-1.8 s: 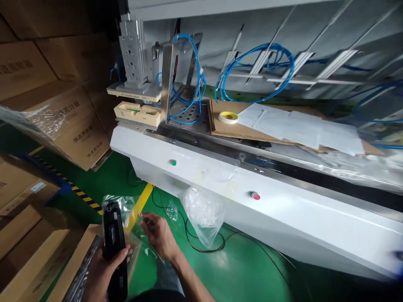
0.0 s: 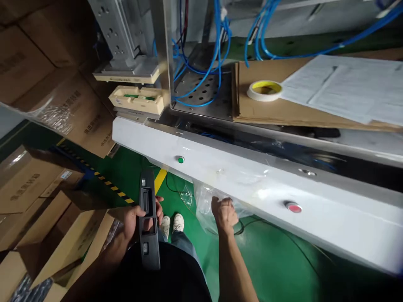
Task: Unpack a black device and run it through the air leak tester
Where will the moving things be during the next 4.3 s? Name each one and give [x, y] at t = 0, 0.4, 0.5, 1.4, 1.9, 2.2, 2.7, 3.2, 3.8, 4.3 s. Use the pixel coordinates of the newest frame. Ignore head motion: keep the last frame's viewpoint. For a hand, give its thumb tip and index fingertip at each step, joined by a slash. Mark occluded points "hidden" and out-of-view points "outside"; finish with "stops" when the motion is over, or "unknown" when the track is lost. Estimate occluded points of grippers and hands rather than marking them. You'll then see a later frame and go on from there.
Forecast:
long black plastic device: [149, 220] [151, 208] [149, 203] [144, 103] [150, 100] stops
left hand: [144, 214]/[161, 198] [149, 197]/[165, 187] [150, 190]/[164, 185] [116, 118]/[125, 123] [134, 99]/[134, 90] [134, 99]/[135, 92] [135, 102]/[135, 93] [136, 104]/[135, 95] stops

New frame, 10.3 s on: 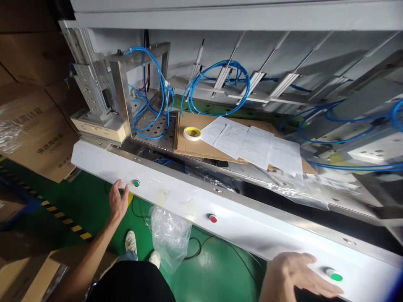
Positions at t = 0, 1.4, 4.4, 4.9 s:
left hand: [128, 184]/[122, 178] [134, 178]/[137, 171] [152, 194]/[139, 188] [151, 195]/[141, 190]
right hand: [312, 252]/[334, 282] [182, 194]/[188, 181] unknown

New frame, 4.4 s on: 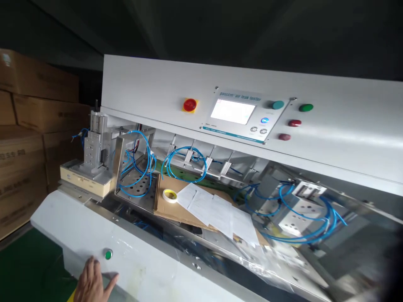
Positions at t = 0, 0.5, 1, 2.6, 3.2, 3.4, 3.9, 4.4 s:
left hand: [112, 271]/[97, 261] [112, 272]/[100, 263] [109, 274]/[102, 262] [110, 268]/[93, 259] [108, 264]/[91, 256] [108, 264]/[91, 256] [108, 264]/[91, 255] [110, 269]/[93, 260]

